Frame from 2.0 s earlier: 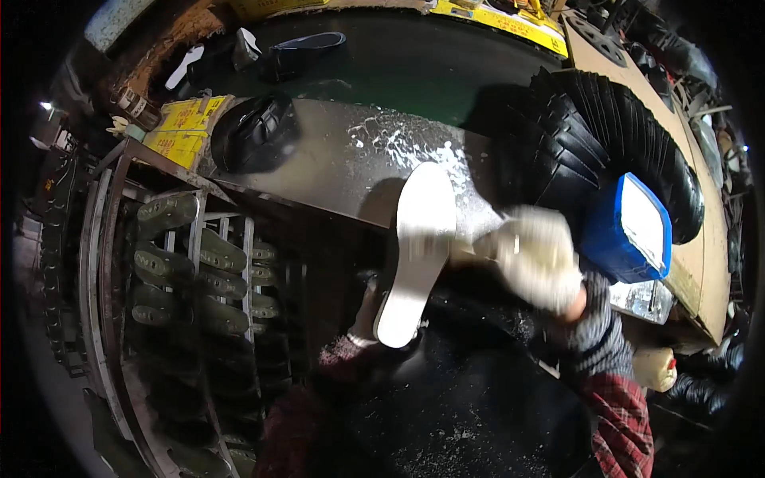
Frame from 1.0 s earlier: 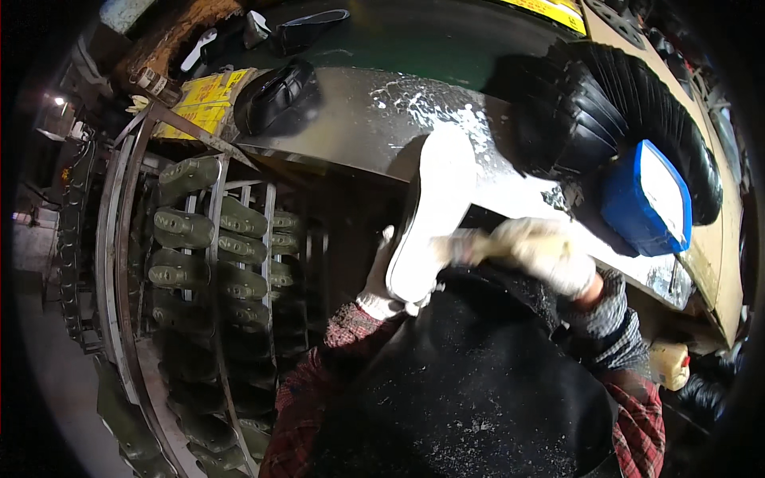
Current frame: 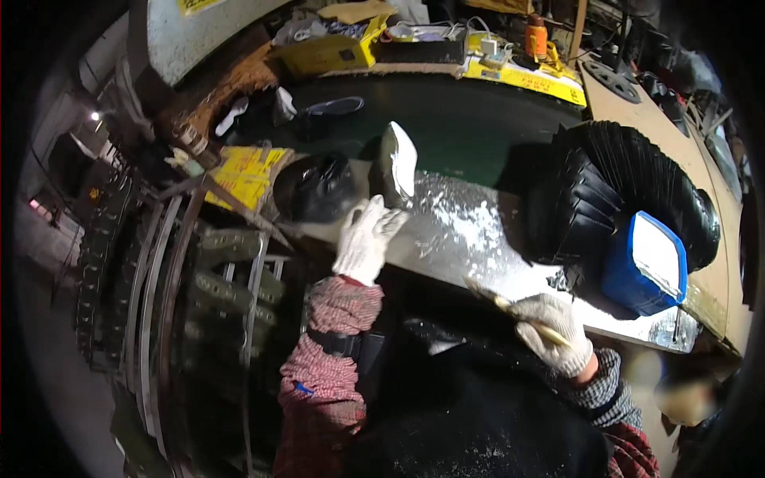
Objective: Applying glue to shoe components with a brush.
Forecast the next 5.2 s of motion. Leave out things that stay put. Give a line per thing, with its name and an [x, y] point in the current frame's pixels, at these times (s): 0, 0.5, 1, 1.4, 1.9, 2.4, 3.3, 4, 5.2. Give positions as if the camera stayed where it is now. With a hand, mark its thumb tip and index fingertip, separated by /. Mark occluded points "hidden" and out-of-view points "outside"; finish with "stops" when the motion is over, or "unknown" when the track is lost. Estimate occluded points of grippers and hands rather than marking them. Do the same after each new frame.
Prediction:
wooden-handled glue brush: [516, 311] [628, 274] [686, 307] [554, 287] [518, 245] [580, 320] [547, 317] [469, 244] [452, 250]
green shoe last with white insole: [396, 165] [309, 112] stops
black shoe upper: [314, 188] [342, 195] [417, 249] [457, 287] [456, 277] [466, 238] [415, 143] hidden [370, 106]
left hand: [370, 202]/[381, 198] [321, 201]/[311, 187] [414, 283]/[415, 267] [462, 306]/[458, 283] [463, 300]/[468, 286] [451, 250]/[449, 241] [429, 185]/[431, 166] [358, 351]/[352, 351] [367, 326]/[364, 321]
right hand: [517, 328]/[515, 311] [629, 302]/[632, 285] [686, 304]/[692, 300] [564, 304]/[570, 274] [532, 285]/[526, 263] [576, 338]/[569, 321] [551, 341]/[551, 317] [445, 293]/[442, 276] [427, 290]/[427, 273]

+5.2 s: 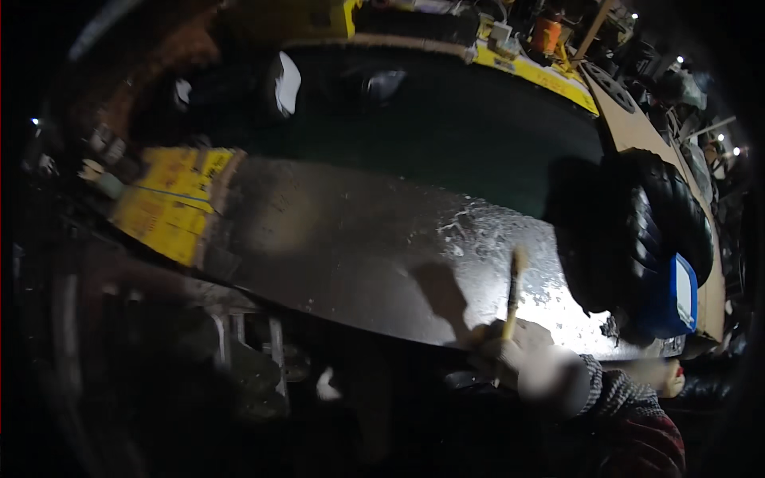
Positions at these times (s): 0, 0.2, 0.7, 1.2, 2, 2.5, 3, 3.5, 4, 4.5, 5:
wooden-handled glue brush: [512, 308] [521, 330] [714, 311] [697, 324] [600, 275] [591, 441] [594, 288] [598, 392] [592, 428] [568, 348] [570, 197]
green shoe last with white insole: hidden [342, 409] [471, 334] [436, 353] [473, 352] [458, 339] [463, 355] [377, 221] [312, 63] stops
left hand: [348, 366]/[339, 356] [352, 425]/[352, 401] [510, 454]/[517, 386] [432, 417]/[487, 406] [430, 398]/[494, 388] [441, 388]/[500, 384] [424, 402]/[491, 401] [373, 299]/[397, 290] [331, 432]/[340, 431] [301, 341]/[308, 342] [283, 299]/[289, 302]
right hand: [479, 361]/[484, 346] [496, 379]/[505, 362] [719, 322]/[717, 307] [703, 319]/[698, 315] [605, 279]/[590, 274] [600, 443]/[590, 434] [602, 299]/[594, 277] [595, 405]/[606, 404] [589, 441]/[598, 435] [587, 376]/[582, 356] [601, 236]/[579, 195]

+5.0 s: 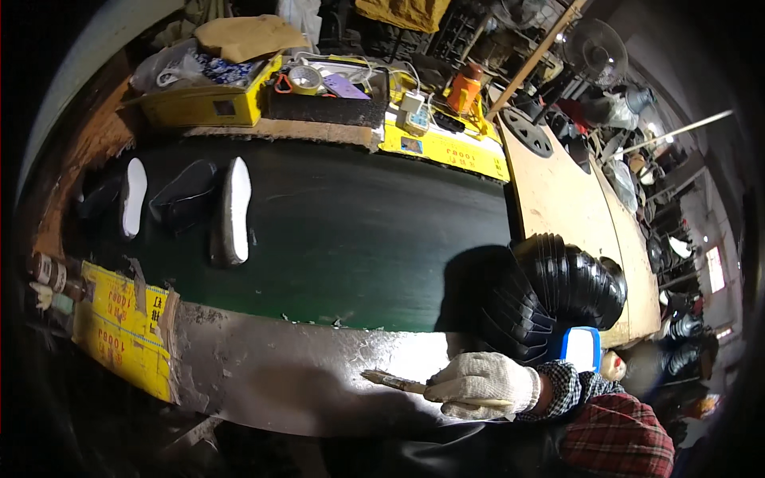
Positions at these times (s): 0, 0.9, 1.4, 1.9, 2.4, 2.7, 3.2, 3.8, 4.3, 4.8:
wooden-handled glue brush: [428, 390] [528, 451] [556, 437] [554, 428] [525, 438] [527, 438] [598, 399] [587, 394] [522, 402] outside
small stack of black shoe uppers: [520, 320] [520, 320] [504, 316] [507, 314] [245, 394] [230, 381] [207, 365] stops
black shoe upper: hidden hidden hidden hidden hidden hidden [82, 320] [394, 389] [389, 398] [421, 377]
left hand: [245, 386]/[250, 385] [423, 424]/[427, 409] [478, 322]/[488, 305] [490, 306]/[502, 290] [286, 411]/[241, 378] [206, 376]/[173, 357] [153, 435]/[161, 418] [420, 424]/[420, 440] [419, 428]/[419, 431] [436, 417]/[434, 423]
right hand: [447, 410]/[431, 393] [523, 460]/[534, 450] [552, 447]/[562, 438] [548, 437]/[559, 429] [520, 447]/[530, 438] [517, 450]/[525, 437] [588, 410]/[597, 403] [589, 394]/[591, 390] [535, 396]/[528, 392] outside

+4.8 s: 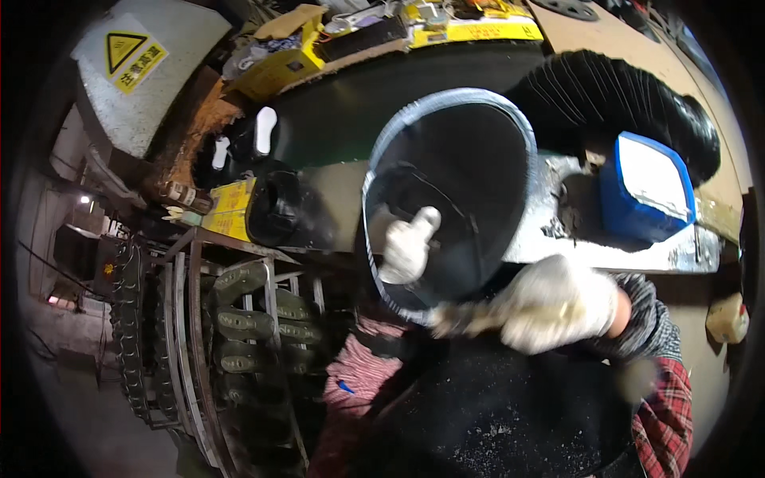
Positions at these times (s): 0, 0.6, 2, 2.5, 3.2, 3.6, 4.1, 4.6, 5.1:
wooden-handled glue brush: [496, 317] [539, 191] [474, 313] [493, 313] [694, 185] [685, 214] [485, 214] [472, 310] [484, 300]
black shoe upper: [448, 203] [410, 222] [286, 137] stops
green shoe last with white insole: hidden hidden outside [181, 458] [383, 232] [434, 261] [426, 267] stops
left hand: [426, 213]/[429, 226] [413, 241]/[412, 220] outside [178, 435]/[170, 438] [319, 296]/[363, 256] [383, 288]/[443, 295] [394, 295]/[430, 290] [389, 283]/[435, 267] [394, 285]/[433, 281]
right hand: [514, 338]/[499, 319] [557, 215]/[546, 187] [496, 315]/[488, 302] [519, 318]/[513, 305] [704, 179]/[697, 178] [697, 208]/[692, 210] [492, 206]/[491, 208] [468, 312]/[469, 303] [507, 310]/[499, 298]

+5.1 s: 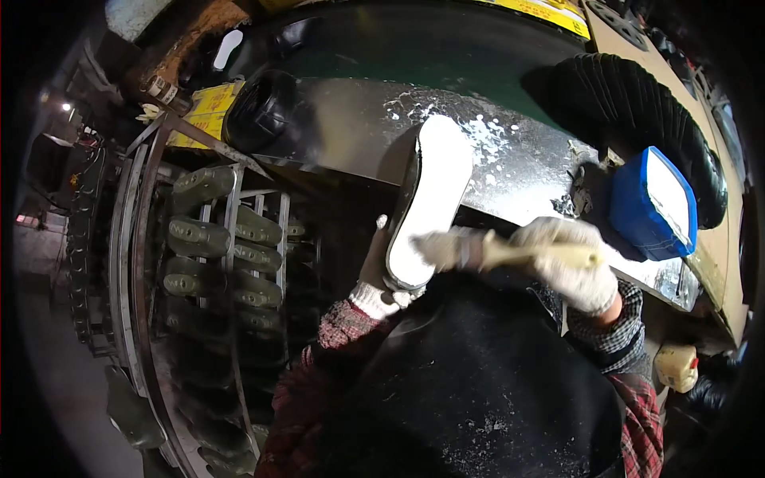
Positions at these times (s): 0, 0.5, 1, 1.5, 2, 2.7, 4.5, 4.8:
wooden-handled glue brush: [502, 252] [489, 180] [469, 156] [501, 161] [641, 203] [676, 261] [534, 231] [541, 227]
green shoe last with white insole: [429, 203] [411, 222] [409, 185] [288, 31] stops
black shoe upper: hidden hidden hidden hidden [228, 103] [386, 162] [392, 164] [397, 41]
left hand: [380, 218]/[428, 223] [361, 235]/[405, 231] [355, 200]/[403, 195] [327, 94]/[324, 86] [200, 110]/[194, 110] [402, 193]/[404, 183] [407, 180]/[404, 155] [419, 71]/[411, 67]
right hand: [527, 269]/[518, 255] [501, 200]/[485, 174] [475, 175]/[455, 152] [504, 178]/[500, 158] [637, 229]/[648, 204] [682, 262]/[681, 257] [541, 254]/[541, 229] [550, 241]/[551, 224]

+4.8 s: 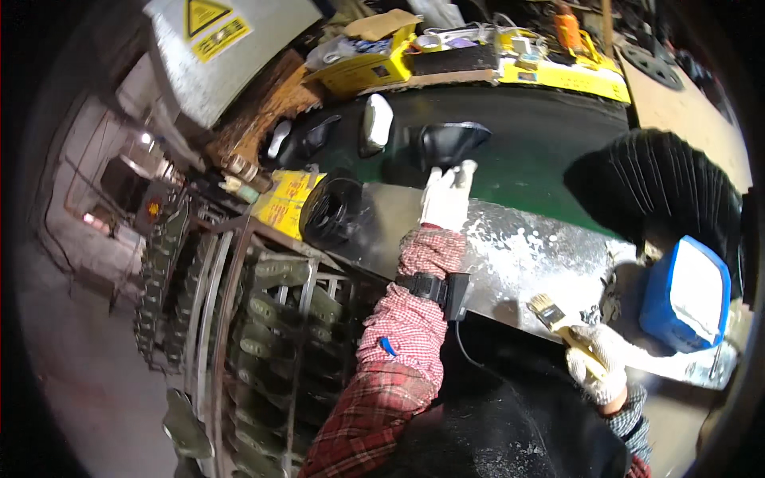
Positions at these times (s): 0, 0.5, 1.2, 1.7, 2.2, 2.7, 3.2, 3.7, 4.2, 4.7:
wooden-handled glue brush: [568, 336] [489, 362] [628, 334] [642, 342] [539, 338] [486, 372] [566, 339] [720, 313] [515, 320] [520, 225]
black shoe upper: [449, 145] [386, 139] stops
green shoe last with white insole: hidden outside [195, 341] [383, 229] [383, 215] stops
green shoe last with white insole: hidden [177, 438] hidden hidden hidden outside [185, 422] [481, 280] [465, 315] [468, 313]
left hand: [468, 181]/[462, 175] [160, 470]/[158, 463] [218, 393]/[207, 372] [373, 248]/[369, 227] [233, 343]/[223, 333] outside [208, 459]/[201, 431] [403, 302]/[449, 292] [418, 327]/[463, 327] [418, 324]/[460, 327]
right hand: [574, 350]/[578, 332] [504, 374]/[505, 354] [637, 338]/[635, 319] [654, 367]/[657, 350] [548, 354]/[550, 337] [504, 380]/[504, 360] [590, 348]/[586, 331] [725, 304]/[722, 304] [524, 324]/[528, 300] [512, 234]/[516, 233]

